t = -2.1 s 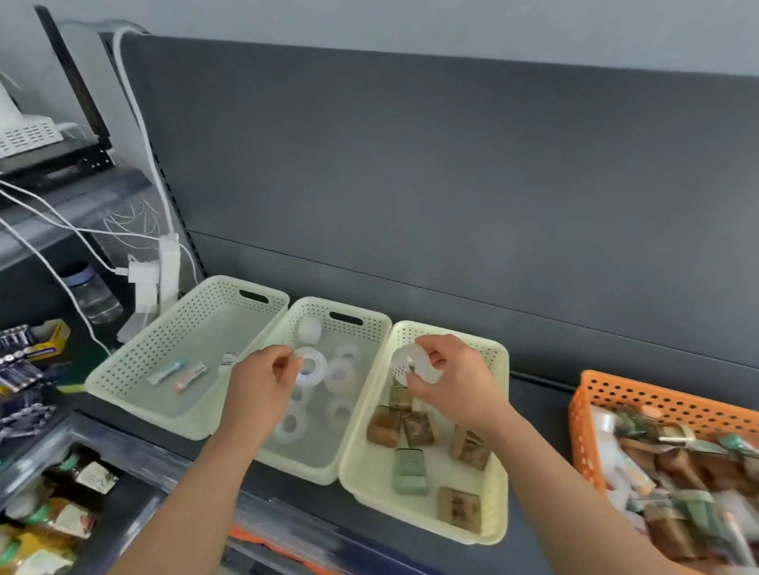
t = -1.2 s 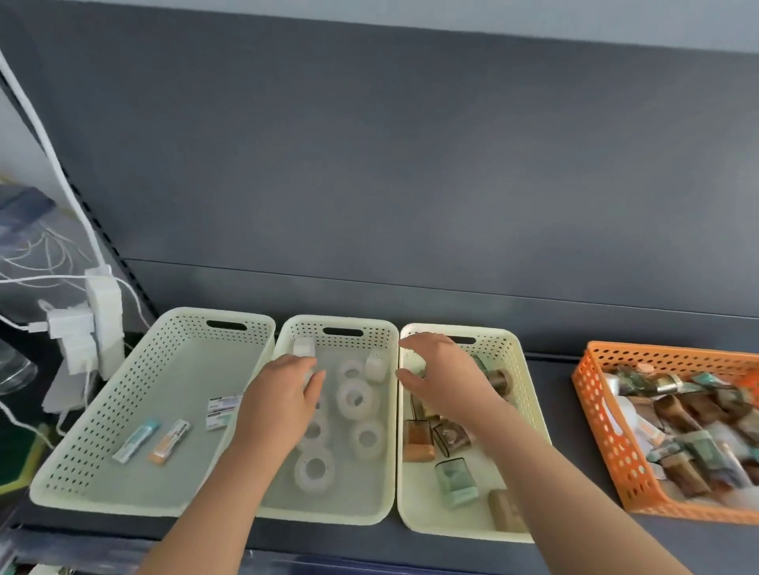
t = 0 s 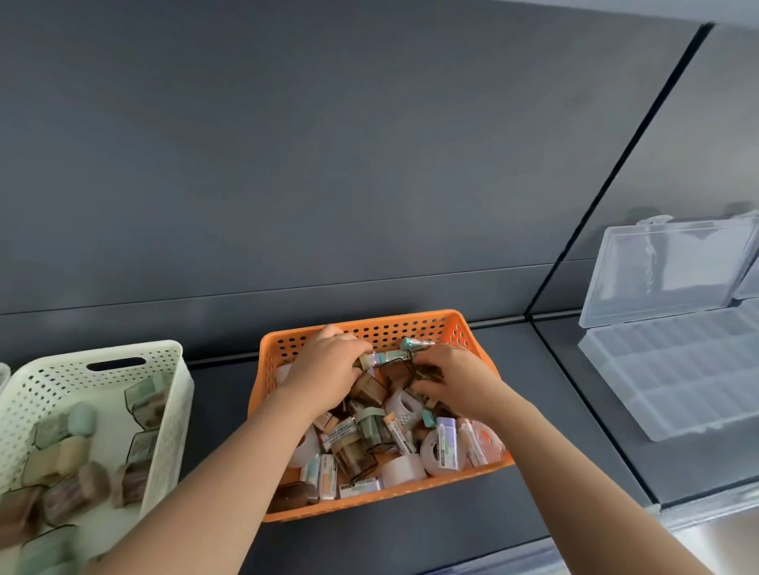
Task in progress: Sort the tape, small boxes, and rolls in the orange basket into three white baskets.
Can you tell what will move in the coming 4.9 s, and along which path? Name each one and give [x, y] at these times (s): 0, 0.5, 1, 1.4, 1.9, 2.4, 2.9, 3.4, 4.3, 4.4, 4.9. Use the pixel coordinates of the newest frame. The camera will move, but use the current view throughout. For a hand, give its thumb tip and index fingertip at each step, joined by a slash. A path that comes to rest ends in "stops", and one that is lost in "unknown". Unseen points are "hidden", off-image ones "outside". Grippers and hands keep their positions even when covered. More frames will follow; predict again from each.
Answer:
small box with tan lid: hidden [214, 391] [42, 460] [69, 472] [115, 446] [115, 446] [115, 446] hidden hidden hidden hidden
small olive-brown box: [425, 372] [316, 358] [141, 415] [141, 428] [152, 410] [152, 410] [152, 410] hidden hidden hidden hidden
small brown box: [369, 389] [369, 389] [369, 389] [369, 389] [369, 389] [332, 394] [337, 393] [76, 454] hidden hidden hidden
small brown box: hidden hidden [330, 401] [330, 401] [330, 401] [380, 369] [389, 364] [217, 395] [129, 463] stops
left hand: [361, 362]/[374, 334] [211, 410]/[205, 365] [28, 473]/[32, 437] [39, 466]/[49, 433] [279, 384]/[285, 357] [338, 398]/[334, 367] [348, 408]/[339, 373] [120, 462]/[89, 420] [73, 456]/[75, 411] [130, 442]/[137, 402] [342, 420]/[344, 386]
right hand: [416, 384]/[412, 372] [312, 369]/[313, 341] [115, 426]/[122, 394] [125, 421]/[135, 392] [359, 387]/[375, 385] [373, 380]/[370, 365] [386, 368]/[380, 349] [232, 409]/[229, 364] [182, 443]/[187, 389] [247, 430]/[246, 386] [374, 447]/[360, 395]

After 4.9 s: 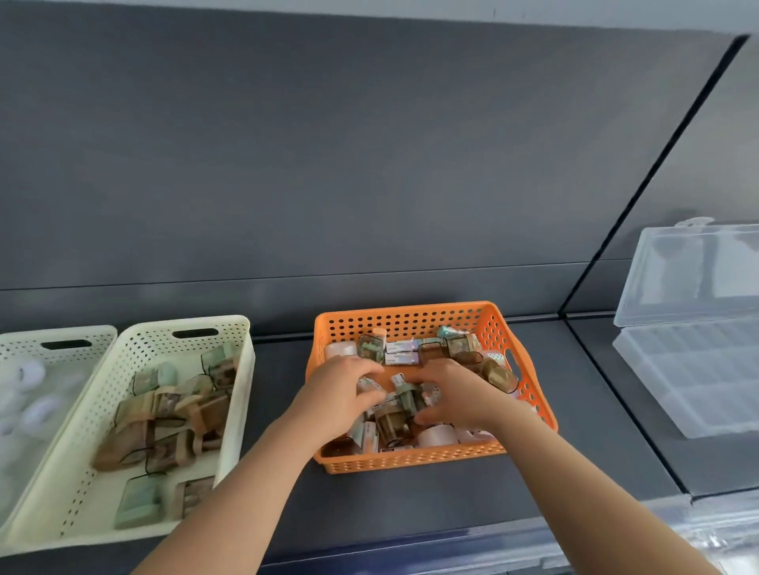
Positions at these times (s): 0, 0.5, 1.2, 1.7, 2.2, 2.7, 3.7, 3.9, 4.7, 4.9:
small brown box with tan band: [393, 423] [396, 421] [380, 392] [144, 448] hidden hidden hidden hidden hidden hidden
small box with green lid: [410, 400] [429, 376] [420, 363] [209, 417] [203, 461] stops
bunch of small eraser packs: hidden hidden hidden hidden hidden hidden [377, 382] [371, 384] [187, 388] outside
bunch of small eraser packs: hidden hidden hidden hidden hidden hidden [420, 372] [420, 371] [222, 384] [66, 405]
left hand: [388, 388]/[389, 360] [406, 429]/[396, 402] [389, 407]/[380, 384] [154, 460]/[150, 429] [165, 427]/[169, 400] [381, 381]/[384, 355] [387, 394]/[384, 370] [388, 396]/[376, 370] [220, 394]/[201, 387] [2, 430]/outside
right hand: [414, 416]/[402, 371] [431, 391]/[422, 365] [417, 381]/[416, 349] [197, 442]/[203, 399] [234, 422]/[234, 390] [430, 362]/[424, 361] [425, 365]/[419, 360] [429, 362]/[421, 358] [224, 371]/[216, 370] [71, 386]/[72, 382]

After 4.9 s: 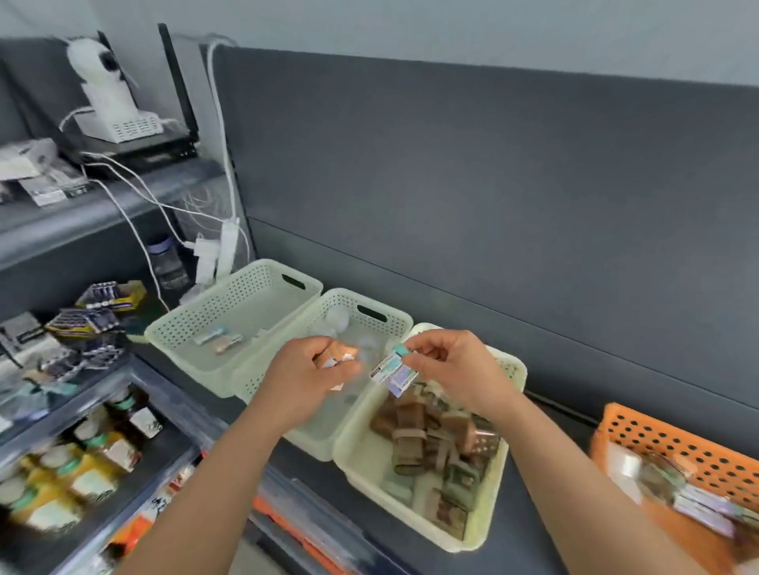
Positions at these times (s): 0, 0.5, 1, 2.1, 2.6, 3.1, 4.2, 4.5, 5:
bunch of small eraser packs: [339, 360] [225, 335] [187, 353] stops
bunch of small eraser packs: [395, 371] [234, 306] hidden hidden hidden hidden hidden hidden hidden
small dark green box: [659, 477] hidden hidden [682, 500] [698, 510] [429, 458] [435, 459] stops
small amber box: hidden hidden hidden outside outside [481, 452] [469, 454] stops
clear tape roll: outside outside outside outside outside outside outside [711, 554] [670, 559]
left hand: [360, 368]/[356, 362] [225, 332]/[203, 340] [263, 311]/[269, 303] [694, 508]/[702, 472] [701, 497]/[696, 466] [436, 443]/[434, 423] outside outside/[739, 561] outside
right hand: [404, 359]/[403, 355] [256, 303]/[258, 303] [316, 312]/[322, 294] outside outside [479, 467]/[486, 438] outside outside outside

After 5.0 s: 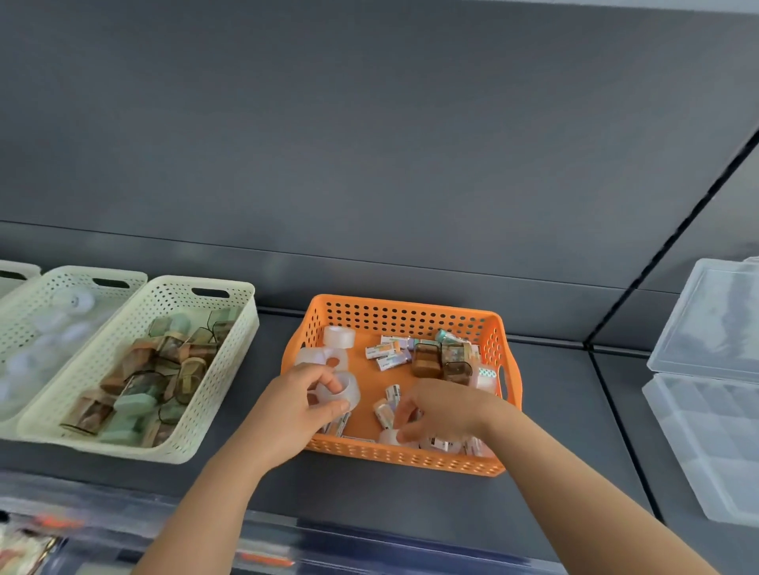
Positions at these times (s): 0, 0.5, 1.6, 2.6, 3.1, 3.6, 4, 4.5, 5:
clear tape roll: [337, 391] [210, 367] hidden hidden hidden hidden hidden hidden hidden
clear tape roll: [391, 437] [261, 356] [18, 358] hidden hidden hidden hidden hidden hidden
bunch of small eraser packs: [389, 353] [389, 353] [389, 353] [389, 353] [392, 366] [338, 342] [310, 339] [229, 339] outside
bunch of small eraser packs: hidden hidden hidden hidden [394, 403] [396, 404] [358, 393] [312, 328] [34, 315]
left hand: [348, 400]/[341, 391] [219, 382]/[200, 339] outside [387, 366]/[393, 337] [391, 371]/[394, 357] [332, 343]/[344, 341] [305, 340]/[319, 332] [222, 342]/[235, 329] outside
right hand: [393, 431]/[390, 425] [277, 352]/[272, 352] [45, 348]/[56, 339] [418, 416]/[419, 408] [405, 381]/[406, 380] [390, 401]/[387, 393] [344, 395]/[347, 374] [302, 326]/[309, 307] [32, 311]/[30, 303]

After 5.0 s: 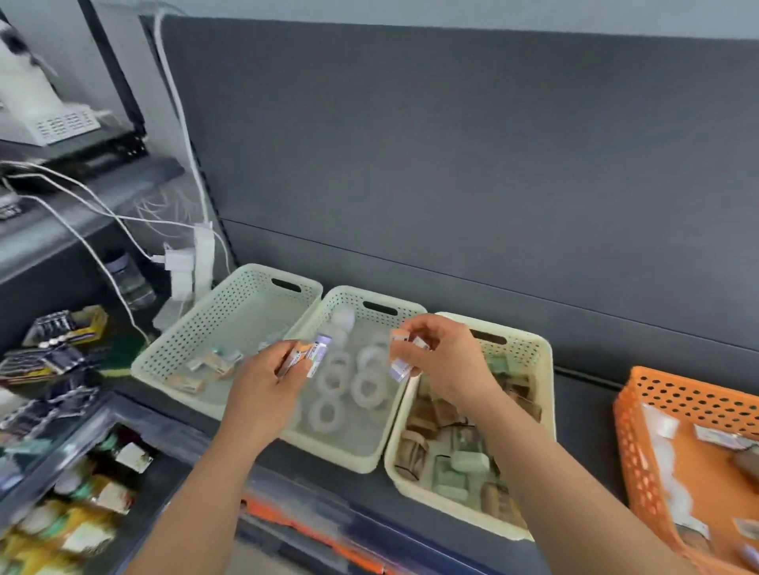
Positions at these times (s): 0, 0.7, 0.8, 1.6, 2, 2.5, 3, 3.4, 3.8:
bunch of small eraser packs: [306, 356] [228, 360] stops
bunch of small eraser packs: [404, 354] [254, 340] stops
clear tape roll: hidden hidden hidden hidden [644, 449] [641, 407] [505, 383] [322, 381] [322, 379]
clear tape roll: [661, 422] [661, 422] [661, 422] [661, 422] [661, 422] [650, 417] [575, 373] [394, 361] [378, 363]
left hand: [309, 360]/[317, 357] [208, 339]/[212, 326] [218, 333]/[221, 323] [684, 431]/[679, 407] [681, 484]/[666, 432] [668, 428]/[645, 379] [524, 397]/[507, 361] [335, 396]/[332, 366] [320, 379]/[325, 354]
right hand: [396, 348]/[397, 341] [263, 324]/[267, 309] [278, 321]/[283, 304] [743, 468]/[737, 469] [740, 460]/[717, 433] [662, 432]/[650, 412] [595, 386]/[579, 367] [403, 370]/[394, 357] [403, 369]/[395, 355]

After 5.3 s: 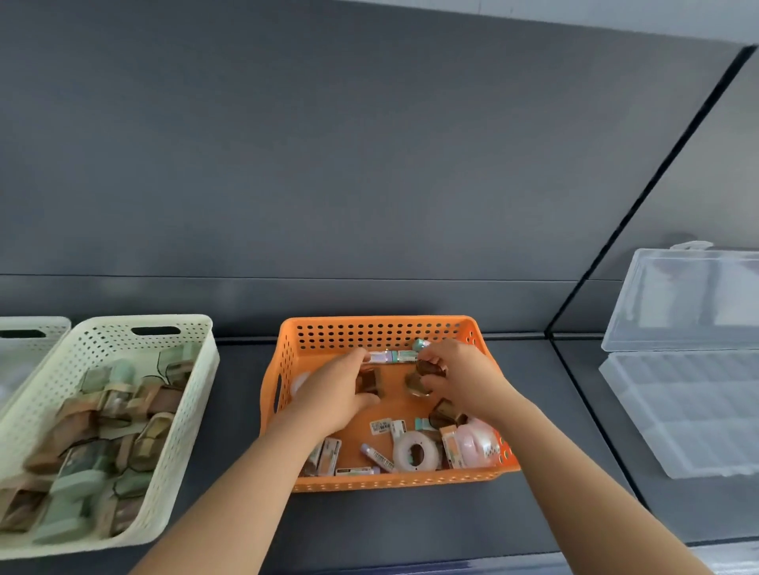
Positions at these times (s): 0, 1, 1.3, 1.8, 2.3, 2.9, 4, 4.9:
small brown box: [368, 381] [95, 410] [98, 414] [102, 422] [102, 422] hidden hidden hidden
small olive-brown box: [422, 378] [160, 379] [161, 377] stops
clear tape roll: [416, 453] [416, 453] [416, 453] [416, 453] [409, 449] [218, 425] outside hidden
clear tape roll: [477, 445] [477, 445] [477, 445] [477, 445] [472, 442] [316, 398] outside hidden
left hand: [382, 395]/[373, 355] [92, 423]/[89, 382] [131, 385]/[137, 353] [405, 428]/[412, 394] [416, 427]/[418, 422] [204, 412]/[218, 403] outside [363, 389]/[367, 362]
right hand: [425, 375]/[418, 357] [161, 375]/[171, 354] [216, 374]/[221, 345] [447, 417]/[449, 402] [477, 421]/[462, 416] [326, 376]/[315, 377] outside [427, 407]/[425, 387]

